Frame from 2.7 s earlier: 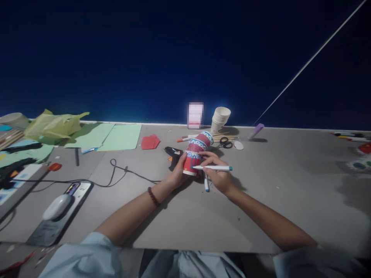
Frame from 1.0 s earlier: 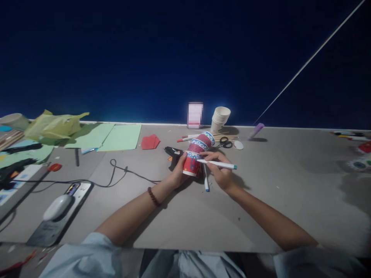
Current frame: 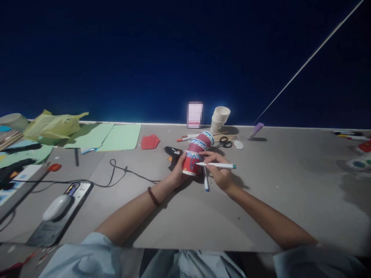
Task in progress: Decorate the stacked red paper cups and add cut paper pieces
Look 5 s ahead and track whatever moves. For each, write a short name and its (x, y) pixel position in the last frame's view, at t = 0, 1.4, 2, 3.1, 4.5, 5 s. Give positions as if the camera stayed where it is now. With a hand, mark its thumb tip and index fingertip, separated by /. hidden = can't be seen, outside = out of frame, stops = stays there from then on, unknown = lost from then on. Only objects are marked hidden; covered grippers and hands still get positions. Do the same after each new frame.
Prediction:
left hand: (186, 149)/(200, 156) (187, 149)/(201, 157) (187, 150)/(201, 155) (189, 153)/(198, 162) (197, 162)/(202, 159) (193, 155)/(201, 156)
right hand: (206, 164)/(205, 165) (209, 161)/(208, 163) (208, 160)/(207, 162) (211, 159)/(211, 161) (215, 158)/(215, 154) (213, 157)/(211, 154)

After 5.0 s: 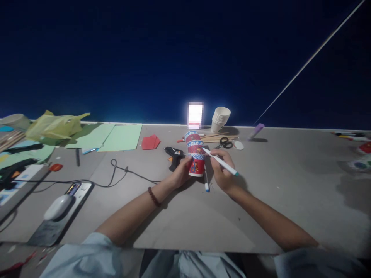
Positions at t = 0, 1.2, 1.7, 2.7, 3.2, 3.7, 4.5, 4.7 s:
right hand: (213, 157)/(211, 155) (211, 159)/(209, 160) (210, 159)/(208, 161) (213, 162)/(211, 164) (210, 166)/(209, 170) stops

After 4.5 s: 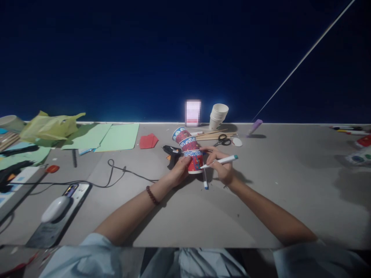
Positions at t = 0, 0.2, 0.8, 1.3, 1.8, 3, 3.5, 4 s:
right hand: (209, 163)/(208, 167) (210, 164)/(209, 167) (209, 155)/(208, 157) (210, 156)/(208, 158) (207, 156)/(205, 158) (207, 164)/(205, 167) stops

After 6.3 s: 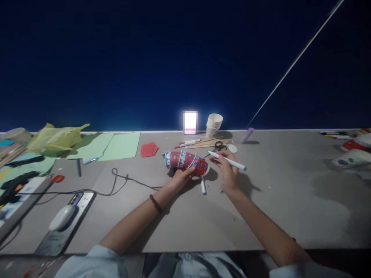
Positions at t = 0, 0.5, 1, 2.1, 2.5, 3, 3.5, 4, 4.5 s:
white marker with teal end: (227, 160) (224, 168) (221, 170) (223, 185) (211, 191) (204, 194) (204, 194) (211, 196) (215, 193)
left hand: (195, 168)/(197, 163) (187, 163)/(189, 159) (184, 162)/(190, 164) (181, 161)/(196, 161) (178, 159)/(192, 159) (177, 159)/(193, 159) (177, 160)/(194, 160) (179, 160)/(194, 160) (182, 160)/(194, 162)
right hand: (219, 156)/(218, 155) (218, 162)/(217, 161) (216, 166)/(214, 166) (214, 179)/(214, 174) (201, 186)/(200, 181) (195, 186)/(191, 183) (196, 185)/(192, 183) (201, 188)/(200, 186) (202, 187)/(203, 185)

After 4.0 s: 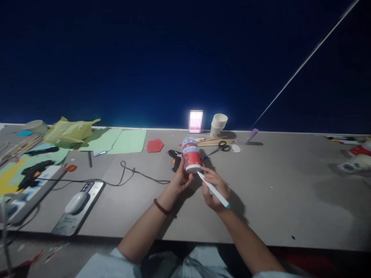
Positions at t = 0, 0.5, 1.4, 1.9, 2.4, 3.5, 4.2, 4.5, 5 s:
white marker with teal end: (214, 190) (217, 187) (227, 182) (224, 175) (214, 173) (221, 171) (215, 172) stops
left hand: (183, 156)/(198, 157) (186, 156)/(198, 159) (185, 155)/(196, 156) (190, 159)/(194, 157) (191, 162)/(193, 158) (189, 161)/(192, 157) (188, 159)/(192, 154) (190, 160)/(190, 154) (191, 161)/(192, 155)
right hand: (204, 183)/(204, 180) (205, 182)/(206, 179) (217, 175)/(218, 174) (216, 170)/(214, 164) (201, 172)/(209, 160) (210, 168)/(216, 160) (206, 169)/(209, 161) (207, 168)/(209, 161) (202, 171)/(210, 161)

